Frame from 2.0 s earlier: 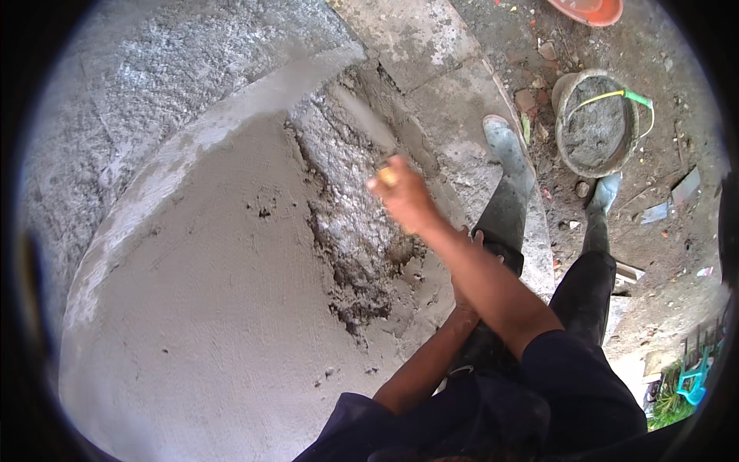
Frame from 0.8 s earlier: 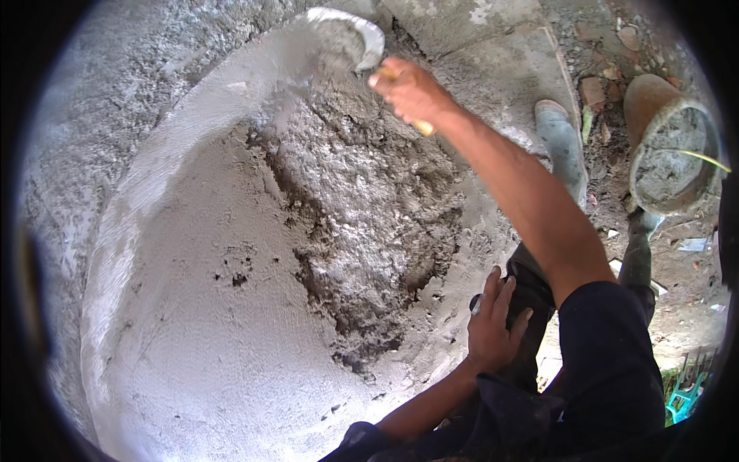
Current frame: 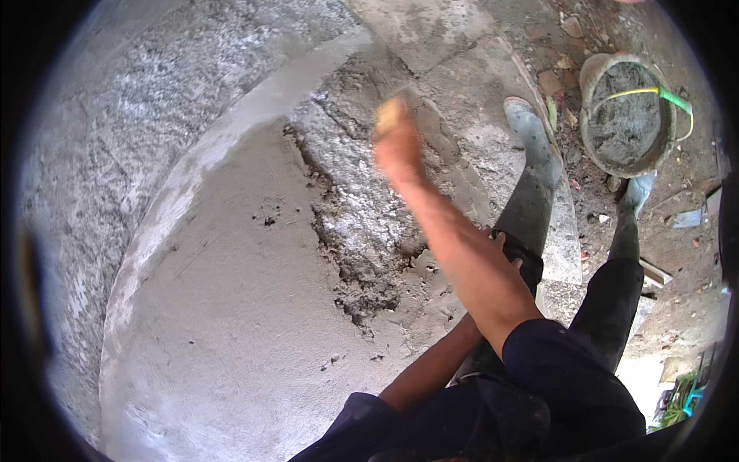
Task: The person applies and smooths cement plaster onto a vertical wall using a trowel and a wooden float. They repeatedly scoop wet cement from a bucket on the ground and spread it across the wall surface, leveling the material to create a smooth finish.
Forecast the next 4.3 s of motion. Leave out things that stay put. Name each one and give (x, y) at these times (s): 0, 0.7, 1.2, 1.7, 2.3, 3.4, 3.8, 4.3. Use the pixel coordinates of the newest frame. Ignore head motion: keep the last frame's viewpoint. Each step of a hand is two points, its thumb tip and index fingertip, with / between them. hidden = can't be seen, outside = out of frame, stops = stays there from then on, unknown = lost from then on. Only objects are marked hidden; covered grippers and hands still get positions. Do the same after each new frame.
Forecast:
metal trowel with wooden handle: (390, 113) (378, 123) (395, 165) (355, 98) (358, 79) (409, 73) (425, 72) (513, 80)
left hand: (516, 262)/(499, 234) (501, 260)/(485, 228) (503, 261)/(486, 232) (500, 260)/(484, 230) (494, 262)/(479, 230) (505, 267)/(487, 235) (500, 268)/(480, 237) (514, 271)/(496, 244)
right hand: (386, 142)/(386, 127) (391, 127)/(393, 143) (404, 160)/(412, 177) (367, 106)/(380, 113) (367, 89)/(378, 102) (430, 16)/(440, 16) (430, 80)/(440, 78) (503, 90)/(517, 78)

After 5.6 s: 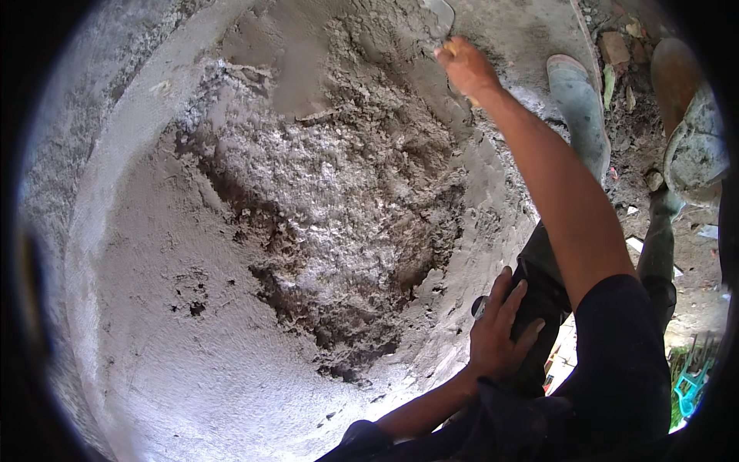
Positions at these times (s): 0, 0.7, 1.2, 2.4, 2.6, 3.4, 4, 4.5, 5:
metal trowel with wooden handle: (442, 30) (530, 152) (347, 252) (408, 76) (411, 34) outside (232, 138) (699, 196) (698, 170)
left hand: (539, 324)/(522, 280) (550, 316)/(536, 281) (559, 311)/(543, 275) (529, 313)/(512, 268) (525, 312)/(506, 266) (533, 318)/(517, 272) (542, 321)/(527, 276) (543, 317)/(532, 279) (564, 320)/(554, 289)
right hand: (435, 50)/(451, 50) (547, 224)/(530, 187) (391, 307)/(380, 277) (421, 81)/(416, 96) (419, 29)/(415, 49) outside (259, 150)/(290, 161) (675, 253)/(683, 239) (687, 203)/(690, 194)

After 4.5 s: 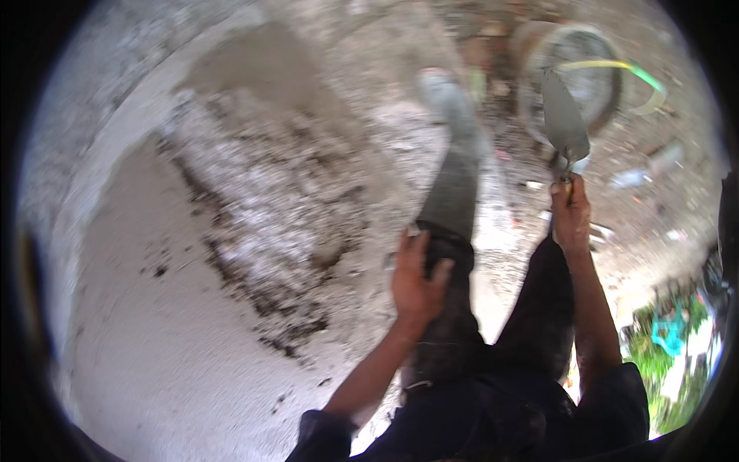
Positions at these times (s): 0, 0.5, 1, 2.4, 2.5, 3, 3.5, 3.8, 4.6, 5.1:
metal trowel with wooden handle: (567, 133) (572, 119) (537, 102) (397, 190) (380, 198) (315, 221) (304, 167) (332, 216) (531, 155) (585, 106)
left hand: (447, 265)/(425, 234) (471, 268)/(450, 242) (492, 269)/(474, 246) (494, 299)/(478, 277) (494, 301)/(478, 280) (483, 298)/(466, 278) (485, 298)/(466, 278) (489, 296)/(471, 276) (502, 293)/(482, 273) (516, 294)/(496, 275)
right hand: (557, 185)/(564, 172) (567, 149)/(571, 142) (533, 118)/(525, 118) (405, 191)/(395, 202) (385, 194)/(374, 209) (328, 220)/(336, 229) (293, 163)/(304, 176) (339, 210)/(348, 221) (531, 199)/(536, 184) (577, 119)/(582, 109)

